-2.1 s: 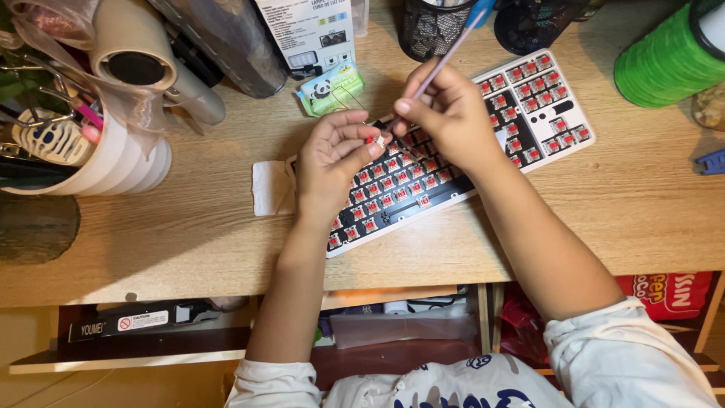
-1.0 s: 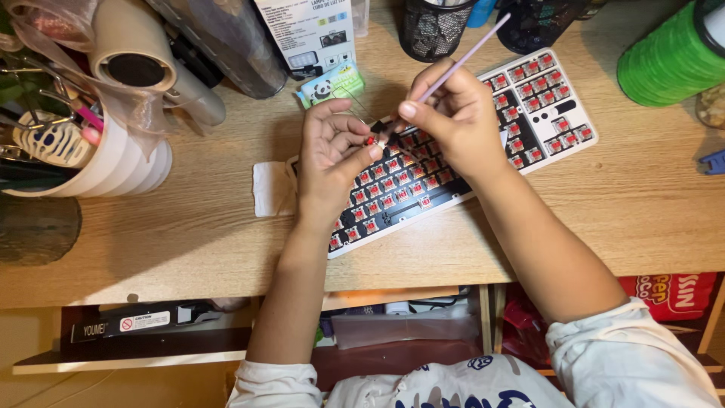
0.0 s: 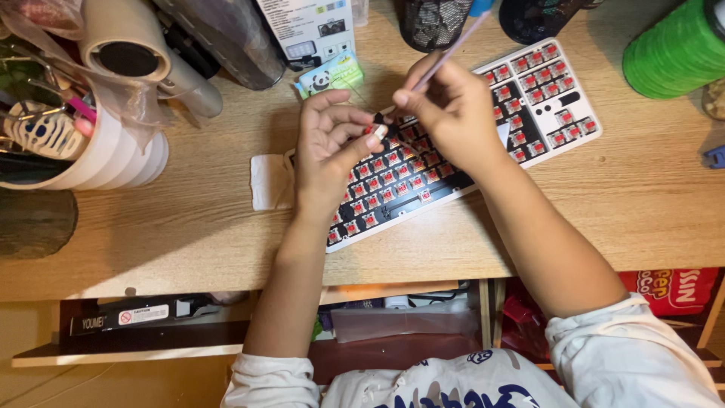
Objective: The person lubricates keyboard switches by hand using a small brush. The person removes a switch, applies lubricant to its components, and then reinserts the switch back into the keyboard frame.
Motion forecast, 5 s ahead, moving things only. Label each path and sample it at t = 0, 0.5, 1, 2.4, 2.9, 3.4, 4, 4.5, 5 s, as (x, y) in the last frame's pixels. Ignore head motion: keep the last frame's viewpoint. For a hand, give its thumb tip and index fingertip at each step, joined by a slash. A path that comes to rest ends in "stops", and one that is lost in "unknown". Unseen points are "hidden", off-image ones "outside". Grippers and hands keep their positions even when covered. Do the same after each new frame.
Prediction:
thin lilac-handled brush: (434, 68) (445, 68) (416, 85) (410, 111) (413, 116) (422, 97) (417, 84) stops
red and white keyboard switch: (376, 131) (371, 121) (359, 128) (370, 139) (367, 133) (370, 136) (379, 144) (373, 141) hidden
left hand: (378, 138)/(348, 93) (372, 134)/(370, 106) (368, 136)/(363, 108) (370, 144)/(365, 131) (364, 140)/(367, 117) (376, 140)/(365, 134) (380, 136)/(373, 133) (380, 140)/(369, 137) (379, 154)/(377, 145)
right hand: (398, 96)/(409, 90) (408, 97)/(418, 89) (391, 121)/(387, 110) (389, 138)/(394, 128) (390, 148)/(393, 136) (393, 126)/(398, 112) (389, 126)/(395, 113) (394, 114)/(402, 109) (394, 118)/(402, 111)

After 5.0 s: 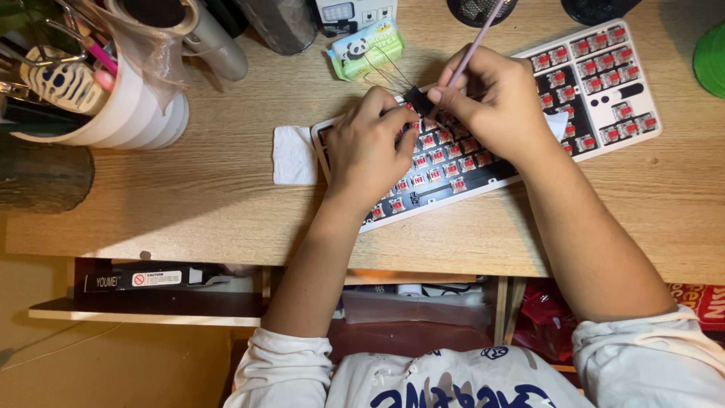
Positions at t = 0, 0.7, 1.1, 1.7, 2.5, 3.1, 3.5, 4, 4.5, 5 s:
thin lilac-handled brush: (468, 54) (416, 87) (426, 81) (460, 69) (470, 85) (481, 95) (477, 108) (453, 119) (459, 105) (459, 117)
black wire keycap and switch puller: (418, 101) (410, 100) (417, 104) (430, 82) (447, 107) (430, 95) (438, 105) (449, 106) (452, 93) (453, 99)
crumpled white wipe: (556, 125) (540, 127) (542, 126) (552, 134) stops
left hand: (414, 132)/(413, 122) (410, 131)/(407, 130) (402, 125)/(401, 120) (393, 118)/(396, 112) (423, 124)/(420, 121) (417, 121)/(417, 116) (417, 129)/(420, 119) (419, 139)/(419, 122) (427, 133)/(418, 123) (426, 140)/(413, 123)
right hand: (435, 93)/(444, 86) (421, 107)/(425, 95) (427, 128)/(438, 103) (425, 111)/(441, 99) (432, 134)/(432, 110) (429, 112)/(432, 91) (428, 130)/(432, 108) (433, 131)/(433, 112) (432, 116)/(433, 95) (439, 122)/(438, 102)

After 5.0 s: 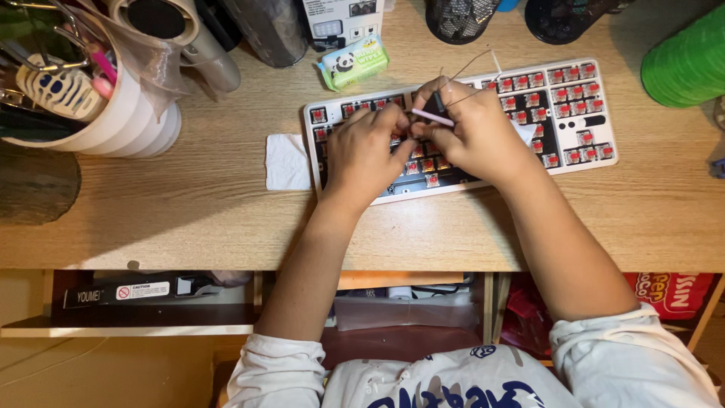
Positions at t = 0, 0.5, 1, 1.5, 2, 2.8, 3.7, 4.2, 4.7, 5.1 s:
thin lilac-handled brush: (442, 120) (454, 90) (446, 98) (460, 59) (482, 55) (486, 71) (491, 66) (483, 67) (498, 70) (489, 70)
black wire keycap and switch puller: (436, 104) (432, 72) (437, 96) (429, 94) stops
crumpled white wipe: (524, 134) (528, 131) (535, 130) hidden hidden hidden (481, 144) (485, 150) stops
left hand: (412, 144)/(399, 127) (413, 134)/(411, 115) (405, 129)/(405, 114) (414, 132)/(406, 121) (413, 126)/(411, 103) (421, 136)/(409, 121) (407, 127)/(406, 96) (407, 126)/(412, 102) (415, 141)/(415, 96) (411, 131)/(416, 112)
right hand: (424, 126)/(422, 107) (434, 96)/(432, 72) (439, 116)/(450, 104) (451, 78)/(437, 102) (464, 61)/(446, 82) (446, 83)/(465, 83) (451, 89)/(465, 69) (446, 87)/(462, 77) (445, 99)/(464, 96) (443, 99)/(460, 90)

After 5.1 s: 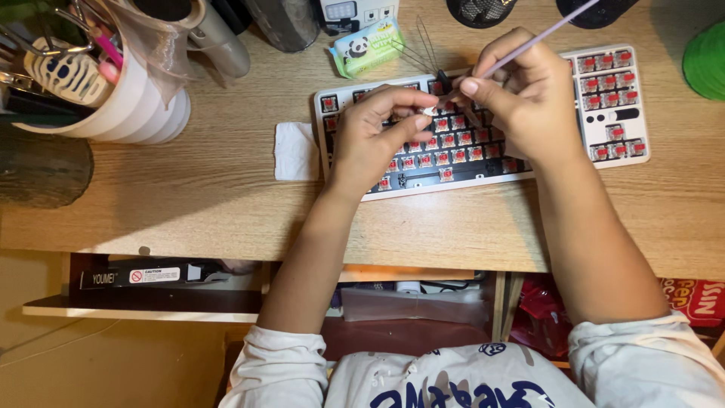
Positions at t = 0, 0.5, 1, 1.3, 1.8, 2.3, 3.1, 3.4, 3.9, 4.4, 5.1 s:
thin lilac-handled brush: (515, 53) (525, 52) (522, 52) (531, 46) (531, 48) (534, 67) (518, 64) (529, 63) (533, 67) (521, 62) (482, 77)
red and white keyboard switch: (428, 110) (428, 115) (423, 105) (426, 105) (433, 102) (419, 98) (419, 98) (421, 100) (422, 103) (417, 102) (418, 109)
left hand: (426, 119)/(433, 99) (430, 127)/(431, 90) (423, 113)/(424, 80) (429, 114)/(423, 93) (429, 113)/(426, 101) (403, 99)/(407, 100) (406, 96)/(409, 101) (407, 98)/(410, 103) (408, 99)/(412, 105) (407, 100)/(406, 105) (409, 116)/(406, 118)
right hand: (463, 85)/(482, 75) (473, 86)/(493, 81) (464, 87)/(482, 74) (471, 79)/(493, 70) (467, 82)/(488, 68) (468, 84)/(480, 86) (461, 87)/(477, 82) (464, 79)/(482, 80) (475, 81)/(490, 78) (461, 80)/(474, 78) (450, 97)/(461, 92)

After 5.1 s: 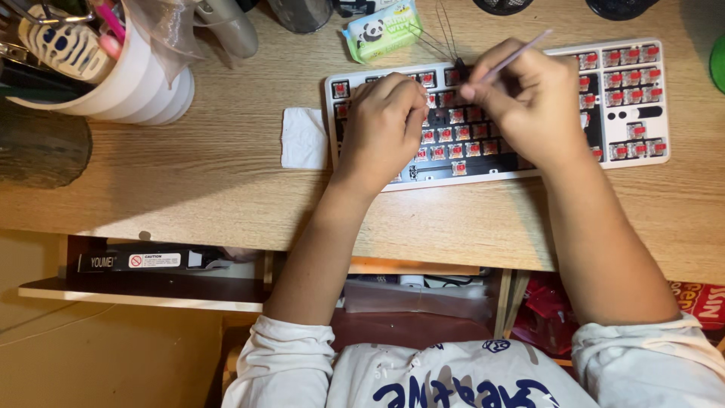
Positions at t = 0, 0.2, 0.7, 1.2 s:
thin lilac-handled brush: (501, 66) (489, 74) (476, 79) (478, 73)
right hand: (465, 86)/(478, 81) (462, 96)/(473, 88) (457, 95)/(467, 88) (453, 91)/(463, 87)

